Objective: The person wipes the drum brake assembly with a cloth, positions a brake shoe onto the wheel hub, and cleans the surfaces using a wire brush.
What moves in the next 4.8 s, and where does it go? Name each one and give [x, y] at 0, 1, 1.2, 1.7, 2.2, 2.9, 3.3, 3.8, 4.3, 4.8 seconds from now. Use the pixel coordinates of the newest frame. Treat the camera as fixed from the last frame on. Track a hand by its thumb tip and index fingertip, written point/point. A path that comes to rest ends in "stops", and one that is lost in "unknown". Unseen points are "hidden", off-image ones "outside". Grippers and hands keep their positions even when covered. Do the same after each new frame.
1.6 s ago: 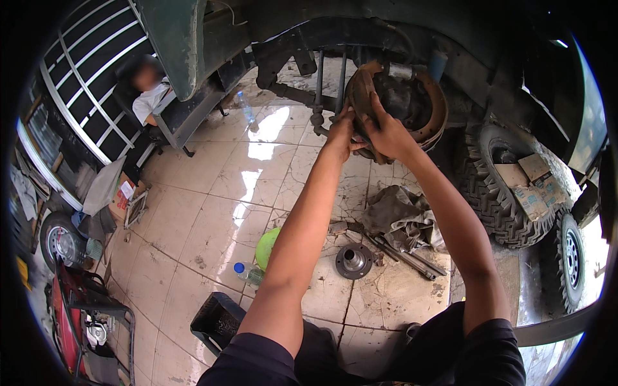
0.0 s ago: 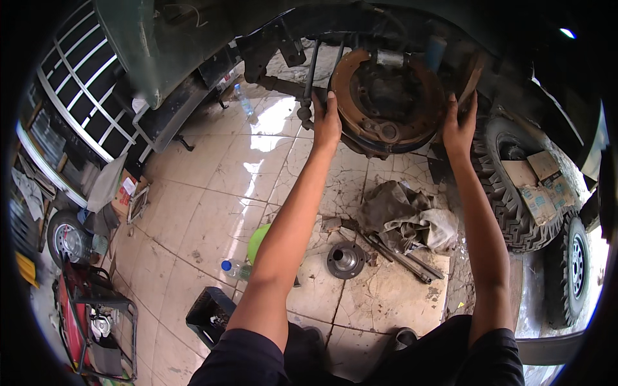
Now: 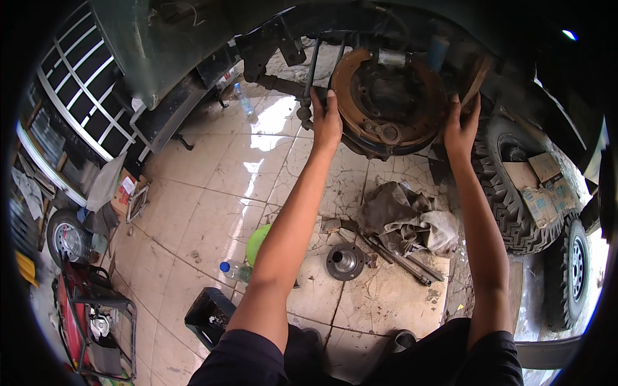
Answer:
wooden-handled wire brush: [473, 85] [456, 80] [449, 80] [447, 76] [445, 77] [471, 72] [443, 63] [408, 81] [412, 80] [405, 103]
left hand: [328, 91]/[316, 91] [325, 94]/[325, 83] [323, 91]/[322, 79] [348, 92]/[331, 73] [364, 116]/[353, 99] [362, 143]/[348, 119] [344, 115]/[337, 115] [332, 80]/[344, 85] [331, 88]/[344, 93] [345, 113]/[355, 114]
right hand: [454, 99]/[474, 93] [444, 97]/[465, 91] [435, 95]/[459, 90] [429, 93]/[456, 88] [430, 98]/[461, 91] [450, 89]/[471, 79] [433, 85]/[442, 74] [403, 103]/[407, 112] [403, 109]/[415, 110] [401, 131]/[401, 142]

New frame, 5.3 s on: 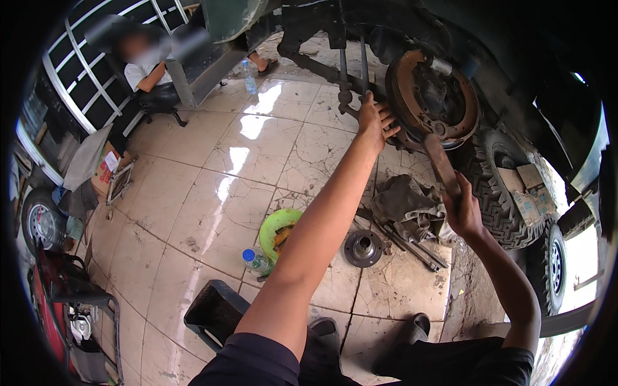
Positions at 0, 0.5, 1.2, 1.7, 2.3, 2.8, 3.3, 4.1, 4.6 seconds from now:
rusty drum brake assembly: [432, 100] [433, 98] [430, 98] [433, 97] [429, 95] [428, 95] [432, 99] [419, 98] [423, 93]
wooden-handled wire brush: [443, 168] [404, 122] [420, 148] [412, 133] [402, 129] [439, 170] [515, 110] [485, 113] [485, 115]
left hand: [368, 91]/[389, 104] [355, 94]/[389, 106] [362, 88]/[386, 102] [367, 96]/[384, 99] [359, 94]/[383, 98] [377, 92]/[386, 104] [410, 90]/[394, 89] [391, 89]/[382, 89] [405, 86]/[385, 77]
right hand: [446, 197]/[458, 172] [411, 154]/[424, 135] [428, 180]/[440, 164] [417, 163]/[430, 150] [420, 153]/[432, 145] [451, 191]/[461, 182] [494, 114]/[495, 121] [472, 107]/[460, 112] [475, 108]/[460, 113]

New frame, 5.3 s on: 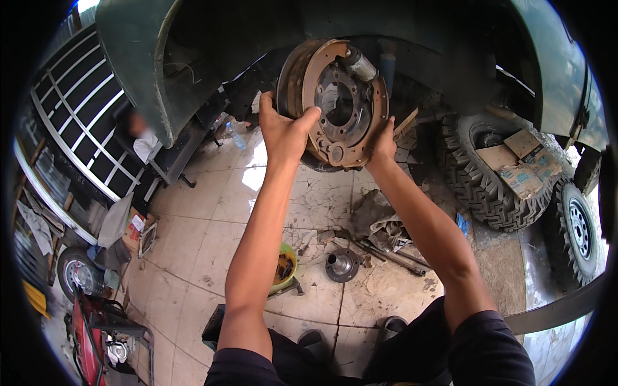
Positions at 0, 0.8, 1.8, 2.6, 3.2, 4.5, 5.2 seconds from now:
rusty drum brake assembly: [335, 104] [324, 144] [286, 164] [285, 167] [290, 163] [290, 168] [318, 166]
wooden-handled wire brush: [405, 124] [397, 136] [347, 118] [305, 121] [335, 105] [314, 117] [401, 147]
left hand: [316, 105]/[292, 94] [305, 179]/[283, 163] [270, 194]/[261, 172] [272, 198]/[262, 172] [281, 199]/[271, 167] [282, 200]/[272, 172] [276, 198]/[267, 164]
right hand: [394, 118]/[375, 129] [382, 135]/[370, 157] [368, 131]/[366, 107] [331, 104]/[311, 88] [362, 86]/[333, 73] [337, 86]/[314, 76] [383, 163]/[369, 160]

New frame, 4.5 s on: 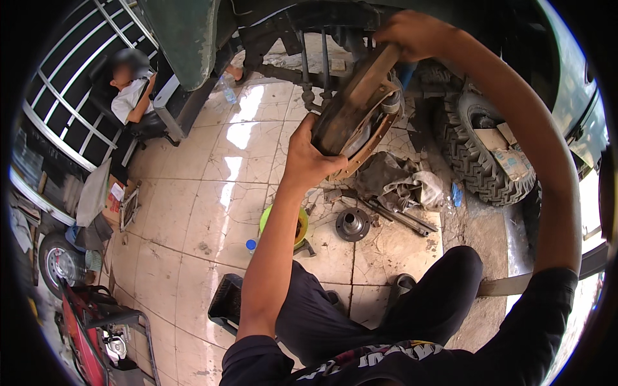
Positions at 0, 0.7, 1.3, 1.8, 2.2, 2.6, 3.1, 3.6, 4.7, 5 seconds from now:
rusty drum brake assembly: [357, 124] [366, 125] [383, 127] [368, 121] [374, 124] [370, 123] [366, 127] [367, 117] [377, 131] [372, 125]
wooden-handled wire brush: [372, 76] [432, 119] [449, 109] [455, 100] [469, 101] [456, 99] [442, 96] [454, 95] [444, 101] [440, 93]
left hand: [345, 156]/[333, 125] [350, 154]/[332, 116] [355, 147]/[342, 120] [287, 122]/[306, 116] [283, 128]/[307, 116] [317, 132]/[310, 128] [305, 120]/[307, 136] [293, 117]/[300, 126] [333, 151]/[334, 137] [326, 143]/[325, 135]
right hand: [403, 53]/[381, 37] [414, 130]/[399, 125] [434, 125]/[420, 119] [444, 113]/[428, 108] [456, 113]/[437, 110] [432, 116]/[427, 120] [417, 129]/[420, 118] [427, 118]/[431, 113] [439, 111]/[423, 116] [435, 102]/[423, 112]

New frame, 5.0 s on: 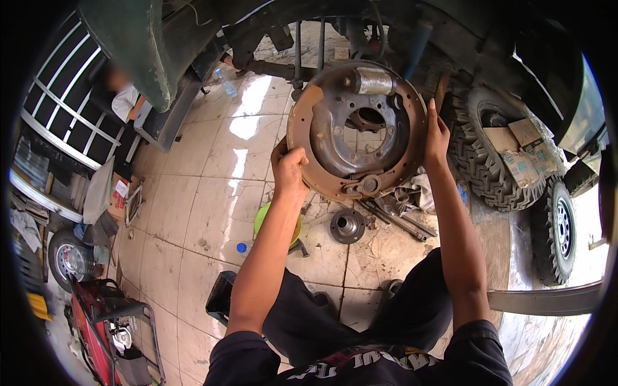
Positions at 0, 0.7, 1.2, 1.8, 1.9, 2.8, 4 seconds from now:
rusty drum brake assembly: [358, 130] [378, 83] [375, 83] [371, 83] [368, 84] [377, 84] [375, 83]
wooden-handled wire brush: [439, 92] [433, 47] [428, 49] [435, 69] [434, 70] [445, 67] [370, 57]
left hand: [305, 153]/[303, 145] [339, 98]/[334, 94] [335, 100]/[334, 92] [323, 86]/[319, 85] [317, 83]/[313, 82] [331, 80]/[331, 80] [324, 56]/[316, 68]
right hand: [433, 103]/[420, 112] [430, 49]/[433, 62] [424, 54]/[421, 67] [430, 72]/[421, 84] [429, 73]/[420, 86] [438, 68]/[435, 84] [382, 77]/[384, 58]

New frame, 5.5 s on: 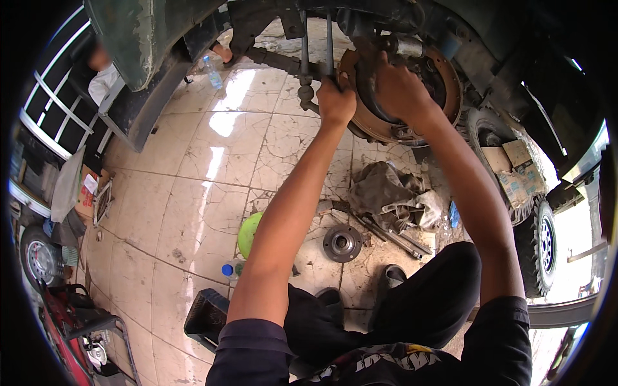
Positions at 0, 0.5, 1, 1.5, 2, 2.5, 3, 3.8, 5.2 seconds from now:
wooden-handled wire brush: [372, 62] [388, 73] [393, 90] [400, 110] [399, 96] [381, 70] [386, 67] [388, 84] [482, 94]
left hand: [346, 73]/[339, 80] [343, 72]/[336, 83] [341, 72]/[334, 83] [339, 71]/[332, 81] [342, 72]/[334, 82] [343, 81]/[338, 86] [347, 82]/[341, 86] [342, 80]/[337, 88] [338, 85]/[334, 95]
right hand: [379, 76]/[381, 56] [405, 94]/[404, 70] [399, 112]/[404, 91] [404, 128]/[409, 109] [403, 117]/[407, 94] [395, 90]/[391, 65] [402, 83]/[397, 62] [405, 109]/[403, 78] [463, 109]/[472, 101]

